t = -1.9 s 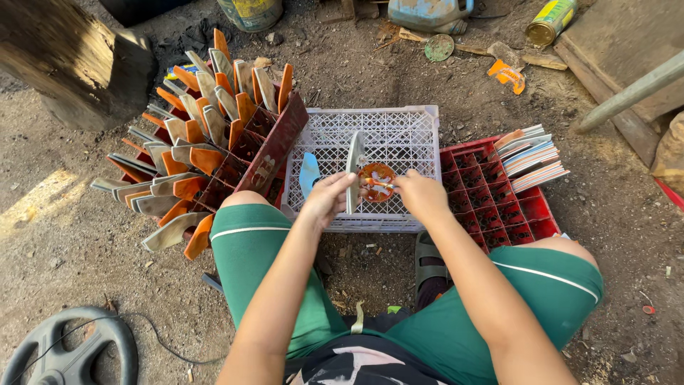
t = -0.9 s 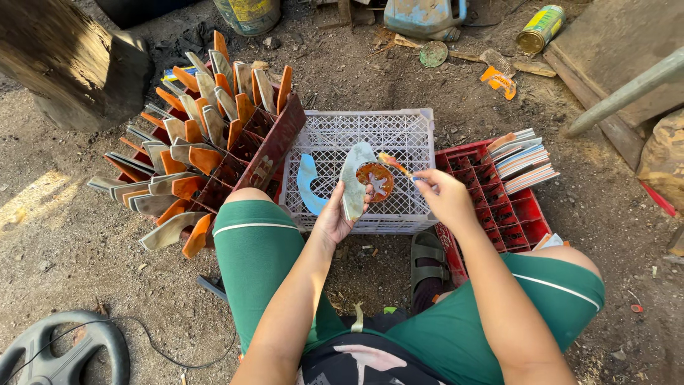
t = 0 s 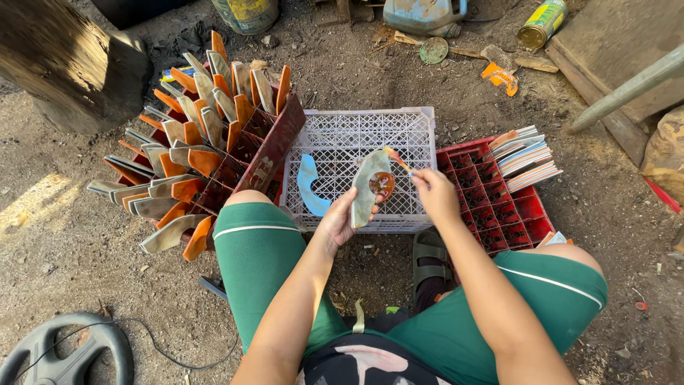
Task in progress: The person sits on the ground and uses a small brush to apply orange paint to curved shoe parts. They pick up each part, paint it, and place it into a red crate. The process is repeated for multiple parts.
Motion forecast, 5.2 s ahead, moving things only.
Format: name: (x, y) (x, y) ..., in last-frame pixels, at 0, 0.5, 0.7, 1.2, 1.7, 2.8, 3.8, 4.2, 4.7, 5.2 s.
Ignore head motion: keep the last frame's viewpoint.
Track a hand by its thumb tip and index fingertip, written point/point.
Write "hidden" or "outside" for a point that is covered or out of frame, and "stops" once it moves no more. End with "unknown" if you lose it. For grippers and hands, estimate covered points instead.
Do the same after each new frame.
grey curved shoe part: (364, 185) (350, 179) (356, 183) (358, 185) (355, 186) (351, 185) (303, 150) (257, 105) (236, 94) (230, 90)
small blue and white brush: (409, 170) (402, 176) (388, 182) (405, 170) (389, 181) (396, 172) (374, 182) (341, 170) stops
left hand: (352, 186)/(369, 184) (342, 181)/(357, 178) (347, 183)/(363, 182) (347, 187)/(363, 184) (342, 183)/(361, 183) (338, 183)/(357, 180) (299, 152)/(311, 147) (256, 111)/(266, 104) (230, 96)/(251, 83) (227, 94)/(248, 80)
right hand: (411, 180)/(411, 174) (407, 186)/(404, 179) (398, 190)/(397, 183) (403, 184)/(404, 179) (402, 185)/(398, 177) (412, 175)/(411, 166) (376, 177)/(383, 163) (295, 104)/(304, 103) (247, 73)/(268, 72) (234, 64)/(254, 66)

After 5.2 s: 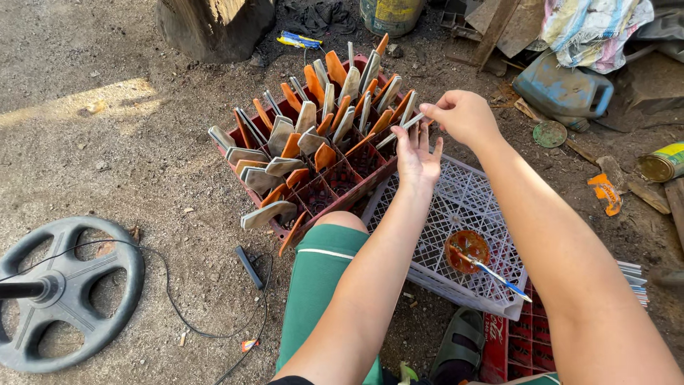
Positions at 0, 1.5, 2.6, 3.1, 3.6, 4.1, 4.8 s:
grey curved shoe part: (401, 129) (393, 127) (412, 151) stops
blue curved shoe part: (391, 222) (391, 222) (408, 219) (417, 235) (436, 242) (459, 231) (472, 248)
small blue and white brush: (492, 274) (492, 274) (492, 274) (505, 296) (524, 293) (581, 323) (561, 291)
left hand: (391, 128)/(411, 119) (405, 192)/(401, 183) (420, 244)/(394, 229) (430, 258)/(422, 248) (445, 264)/(439, 254) (461, 256)/(463, 251) (480, 260)/(471, 258)
right hand: (422, 109)/(436, 117) (394, 109)/(418, 115) (491, 212)/(497, 210) (497, 301)/(503, 293) (515, 294)/(512, 284) (571, 322)/(572, 311) (529, 292)/(530, 281)

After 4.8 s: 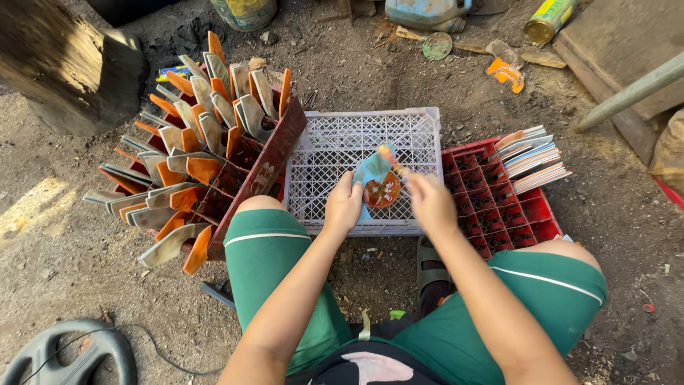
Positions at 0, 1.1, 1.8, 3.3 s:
small blue and white brush: (404, 172) (421, 169) (429, 180) (407, 175)
left hand: (358, 181)/(355, 183) (348, 181)/(349, 188) (346, 175)/(342, 169) (357, 189)/(360, 175)
right hand: (405, 187)/(403, 178) (422, 178)/(422, 166) (435, 182)/(425, 176) (411, 187)/(408, 177)

